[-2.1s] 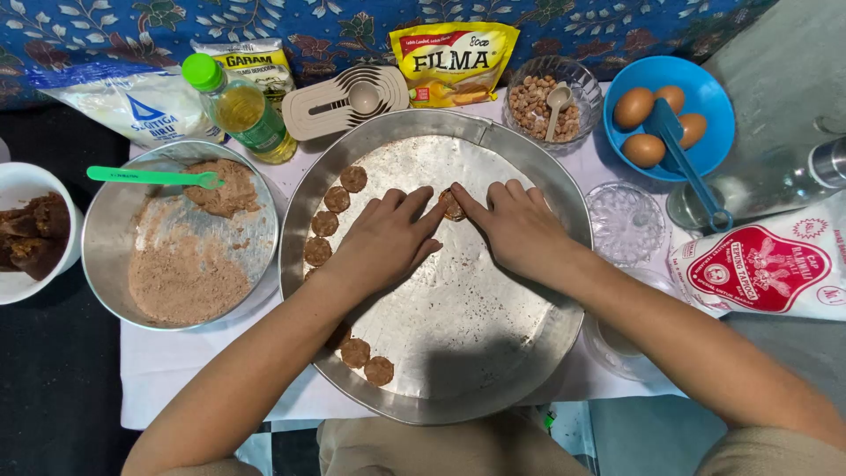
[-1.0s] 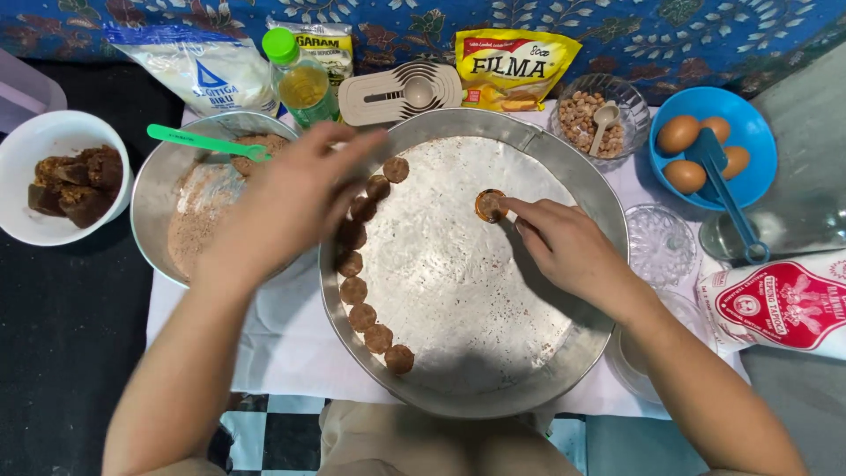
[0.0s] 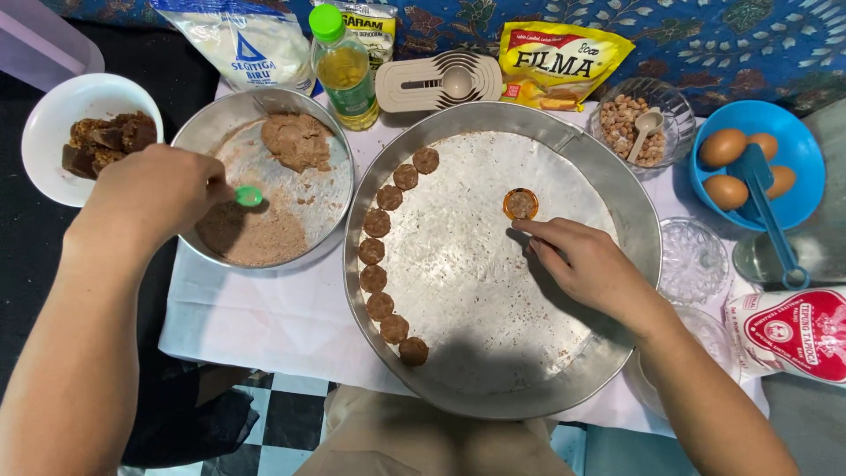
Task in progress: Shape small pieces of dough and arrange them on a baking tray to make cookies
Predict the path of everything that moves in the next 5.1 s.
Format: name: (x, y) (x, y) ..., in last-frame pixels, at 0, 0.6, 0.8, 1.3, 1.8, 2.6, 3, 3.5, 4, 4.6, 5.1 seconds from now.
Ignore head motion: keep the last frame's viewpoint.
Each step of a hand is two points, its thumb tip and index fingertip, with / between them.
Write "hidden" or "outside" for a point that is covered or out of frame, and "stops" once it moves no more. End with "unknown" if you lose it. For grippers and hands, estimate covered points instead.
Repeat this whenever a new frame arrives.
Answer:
green plastic measuring spoon: (235, 194) (245, 212) (238, 194) (445, 166) (504, 194) (505, 200) (508, 196) (510, 195) (507, 192) (510, 177) (512, 176)
left hand: (229, 190)/(210, 196) (242, 204)/(220, 231) (234, 190)/(229, 201) (440, 155)/(433, 164) (498, 183)/(488, 187) (489, 184)/(493, 187) (492, 185)/(495, 185) (493, 182)/(494, 186) (492, 180)/(493, 183) (493, 166)/(491, 171) (493, 168)/(490, 171)
right hand: (536, 245)/(515, 225) (537, 248)/(516, 231) (539, 248)/(517, 231) (575, 213)/(553, 192) (550, 223)/(527, 193) (545, 222)/(518, 201) (546, 223)/(523, 208) (545, 223)/(526, 211) (550, 220)/(532, 201) (550, 227)/(539, 198) (544, 242)/(528, 217)

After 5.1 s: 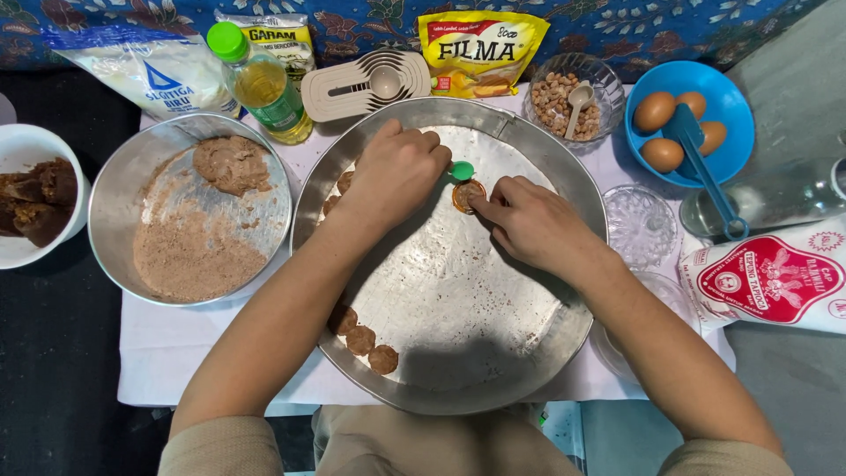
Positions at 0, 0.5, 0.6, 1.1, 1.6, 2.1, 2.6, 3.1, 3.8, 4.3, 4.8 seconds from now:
green plastic measuring spoon: (453, 169) (451, 173) (452, 175) (476, 186) (469, 180) (460, 177) (457, 160) (453, 152) (181, 155) (191, 148) (198, 131)
left hand: (434, 163)/(433, 167) (433, 164)/(433, 167) (433, 166)/(433, 169) (460, 174)/(454, 182) (458, 164)/(448, 175) (452, 163)/(440, 171) (443, 144)/(436, 155) (438, 136)/(431, 146) (167, 153)/(169, 150) (195, 142)/(176, 139) (220, 141)/(205, 107)
right hand: (497, 229)/(478, 207) (498, 221)/(473, 192) (497, 228)/(466, 204) (494, 200)/(474, 174) (500, 201)/(475, 180) (505, 204)/(476, 180) (497, 213)/(474, 178) (512, 218)/(476, 187) (515, 228)/(470, 193) (513, 223)/(468, 189) (510, 220)/(469, 185)

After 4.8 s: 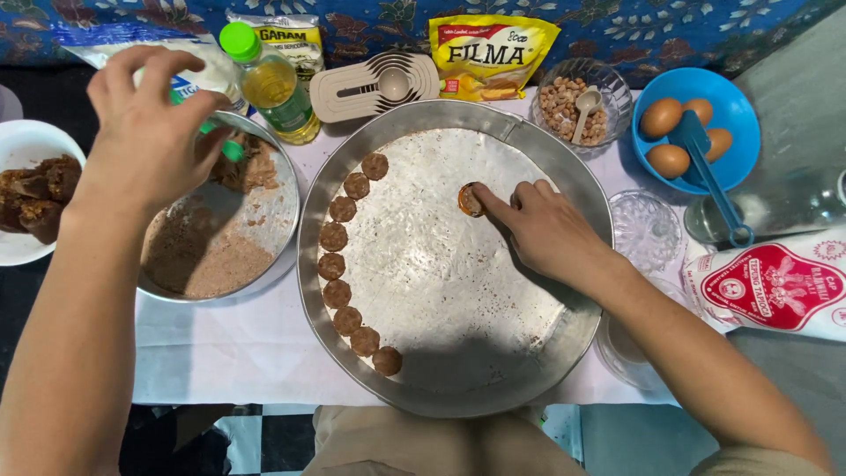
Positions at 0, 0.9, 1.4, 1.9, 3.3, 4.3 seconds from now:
green plastic measuring spoon: (206, 127) (183, 155) (183, 155) (183, 155) (212, 183) (159, 167)
left hand: (228, 138)/(214, 103) (463, 260)/(475, 202) (462, 254)/(474, 199) (470, 260)/(480, 199) (198, 179)/(189, 159) (133, 168)/(147, 150)
right hand: (516, 222)/(475, 186) (514, 238)/(481, 207) (515, 239)/(480, 214) (511, 240)/(483, 202) (535, 236)/(506, 196) (512, 232)/(482, 190)

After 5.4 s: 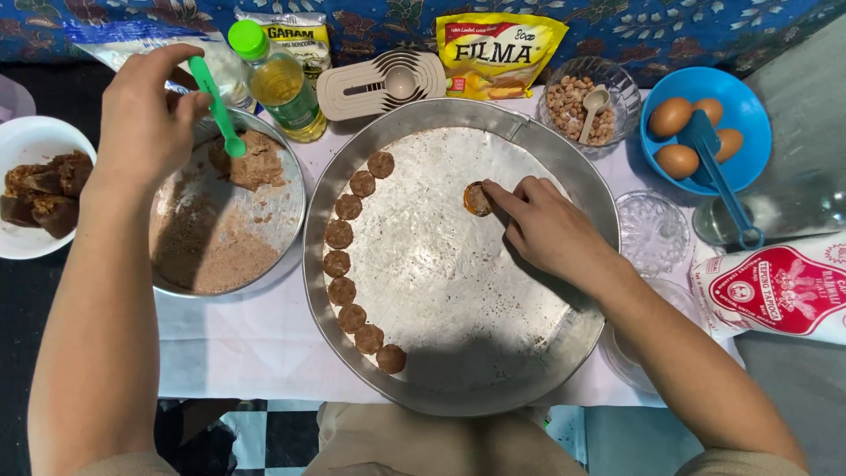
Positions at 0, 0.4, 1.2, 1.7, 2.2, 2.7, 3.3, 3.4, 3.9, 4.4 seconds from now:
left hand: (198, 92)/(198, 52) (217, 131)/(216, 103) (265, 156)/(248, 146) (300, 138)/(307, 132) (481, 188)/(482, 176) (479, 207)/(474, 189) (480, 191)/(476, 175) (468, 190)/(475, 180) (457, 212)/(468, 208) (448, 211)/(460, 212)
right hand: (511, 223)/(486, 184) (512, 222)/(485, 183) (522, 184)/(513, 176) (513, 209)/(497, 185) (500, 195)/(515, 207) (495, 203)/(481, 166) (497, 185)/(494, 176) (505, 185)/(500, 177) (504, 193)/(493, 183) (505, 213)/(495, 201)

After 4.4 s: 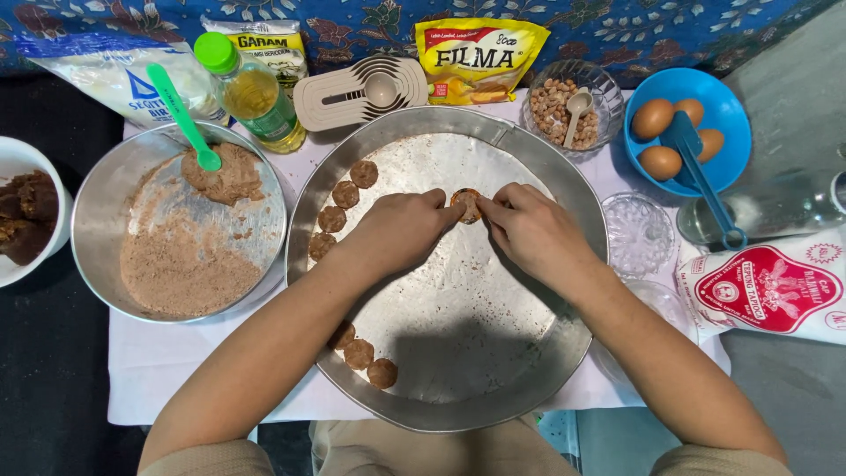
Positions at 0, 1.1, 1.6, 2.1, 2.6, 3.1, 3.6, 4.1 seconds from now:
left hand: (434, 222)/(447, 222) (429, 221)/(454, 216) (429, 221)/(459, 206) stops

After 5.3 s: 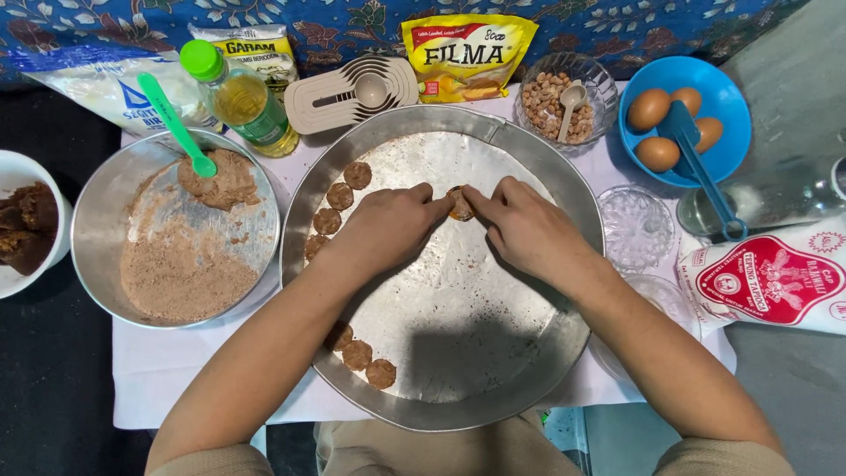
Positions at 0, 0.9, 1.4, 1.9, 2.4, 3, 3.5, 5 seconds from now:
left hand: (422, 221)/(443, 208) (468, 205)/(465, 190) (462, 209)/(457, 194) (450, 185)/(450, 160) (437, 165)/(438, 153) (435, 171)/(438, 162) (437, 171)/(438, 163) (438, 176)/(441, 169)
right hand: (492, 228)/(469, 192) (472, 207)/(470, 189) (471, 202)/(465, 187) (480, 195)/(476, 185) (472, 216)/(475, 207) (487, 221)/(476, 212) (486, 225)/(473, 216) (488, 234)/(467, 221)

